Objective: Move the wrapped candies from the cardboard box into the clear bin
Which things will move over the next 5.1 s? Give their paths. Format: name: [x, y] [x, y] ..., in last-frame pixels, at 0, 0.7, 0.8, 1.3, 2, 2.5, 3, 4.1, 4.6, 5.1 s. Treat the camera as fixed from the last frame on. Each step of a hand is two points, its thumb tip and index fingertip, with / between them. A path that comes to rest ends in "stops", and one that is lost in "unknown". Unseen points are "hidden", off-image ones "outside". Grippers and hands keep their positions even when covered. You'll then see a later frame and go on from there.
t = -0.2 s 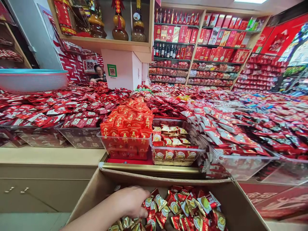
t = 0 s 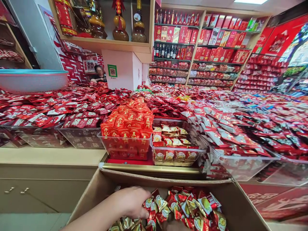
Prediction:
red and gold wrapped candy: hidden [168, 197] [168, 197] [170, 186] [169, 187] [170, 138] [166, 140] [159, 165] [173, 135] [175, 140]
left hand: [148, 218]/[150, 204] [167, 188]/[164, 200] [168, 185]/[164, 197] [170, 189]/[168, 178] [162, 170]/[163, 166] [162, 178]/[163, 175] [161, 188]/[166, 183] [159, 168]/[167, 171] [168, 194]/[171, 188] [165, 195]/[170, 194]

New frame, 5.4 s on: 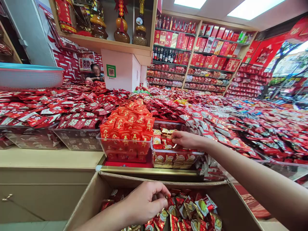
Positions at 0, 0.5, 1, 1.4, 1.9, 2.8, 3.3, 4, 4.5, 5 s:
red and gold wrapped candy: [173, 144] [173, 144] [171, 145] [171, 146] [171, 145] [174, 144] [176, 144] [179, 145] stops
red and gold wrapped candy: hidden hidden hidden hidden hidden hidden hidden hidden [161, 207] [171, 197]
left hand: [168, 202]/[171, 201] [167, 203]/[171, 203] [166, 204]/[170, 203] [165, 207]/[170, 205] [165, 208]/[170, 207] [163, 212]/[168, 208] [163, 212]/[168, 208] [152, 225]/[151, 214] [161, 216]/[161, 212] [172, 189]/[168, 197]
right hand: [174, 142]/[174, 144] [174, 145]/[175, 147] [174, 148]/[172, 150] [172, 148]/[173, 151] [171, 148]/[173, 151] [178, 149]/[175, 150] [179, 144]/[176, 146] outside/[155, 215] [166, 208]/[166, 206] [175, 199]/[176, 195]

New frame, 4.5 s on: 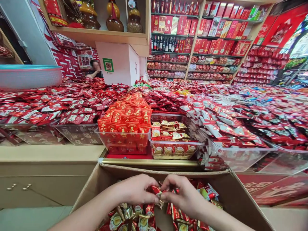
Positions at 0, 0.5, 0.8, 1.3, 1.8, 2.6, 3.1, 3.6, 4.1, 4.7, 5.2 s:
red and gold wrapped candy: [158, 194] [167, 185] [178, 165] [181, 129] [180, 133] [180, 131] [181, 131] [179, 131] [179, 133] [180, 133] [181, 131]
left hand: [159, 202]/[159, 199] [168, 178]/[165, 186] [163, 169]/[164, 179] [164, 175]/[161, 183] [163, 179]/[163, 185] [162, 180]/[163, 185] [163, 180]/[163, 185] [162, 181]/[164, 185] [163, 182]/[163, 186] stops
right hand: [164, 196]/[164, 193] [170, 187]/[173, 183] [183, 158]/[180, 157] [182, 130]/[181, 130] [182, 134]/[181, 134] [187, 136]/[180, 135] [191, 137]/[184, 138] [187, 137]/[182, 138] [184, 137]/[183, 141] [182, 139]/[183, 139] [179, 137]/[181, 133]

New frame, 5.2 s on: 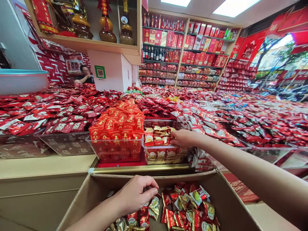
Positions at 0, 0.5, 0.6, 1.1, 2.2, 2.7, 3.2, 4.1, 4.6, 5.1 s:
red and gold wrapped candy: hidden hidden hidden hidden hidden hidden [150, 211] [158, 186] [158, 130] [147, 126]
left hand: [157, 190]/[158, 193] [156, 191]/[158, 195] [157, 191]/[158, 194] [156, 192]/[159, 194] [156, 197]/[159, 197] [141, 224]/[146, 212] [149, 228]/[150, 221] [156, 168]/[155, 165] [151, 168]/[151, 168] [152, 174]/[152, 173]
right hand: [171, 142]/[173, 139] [182, 144]/[170, 139] [182, 144]/[170, 138] [180, 143]/[172, 142] unknown

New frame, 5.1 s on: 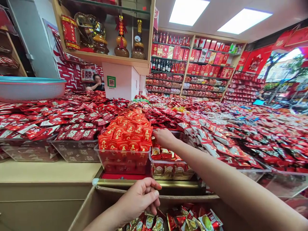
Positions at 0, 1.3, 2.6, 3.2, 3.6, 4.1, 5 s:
red and gold wrapped candy: hidden [165, 224] hidden [174, 143] [172, 142] [172, 144] hidden
left hand: [161, 192]/[160, 190] outside/[166, 217] [161, 196]/[163, 195] [161, 201]/[165, 203] [161, 202]/[165, 203] [161, 204]/[165, 205] [163, 202]/[167, 203]
right hand: [156, 138]/[155, 138] [171, 217]/[168, 222] unknown

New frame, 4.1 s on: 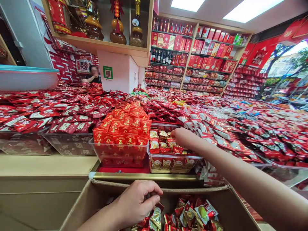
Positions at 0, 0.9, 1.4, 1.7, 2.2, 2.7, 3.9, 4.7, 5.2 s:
red and gold wrapped candy: hidden [161, 215] [172, 209] [170, 200] [168, 195] [166, 190] [192, 139] [186, 141] [183, 143]
right hand: [175, 139]/[173, 142] outside [176, 193]/[179, 199] [180, 191]/[179, 193] [178, 193]/[178, 193] [178, 183]/[177, 183] [198, 139]/[192, 141] [188, 145]/[186, 143] [197, 151]/[188, 147]

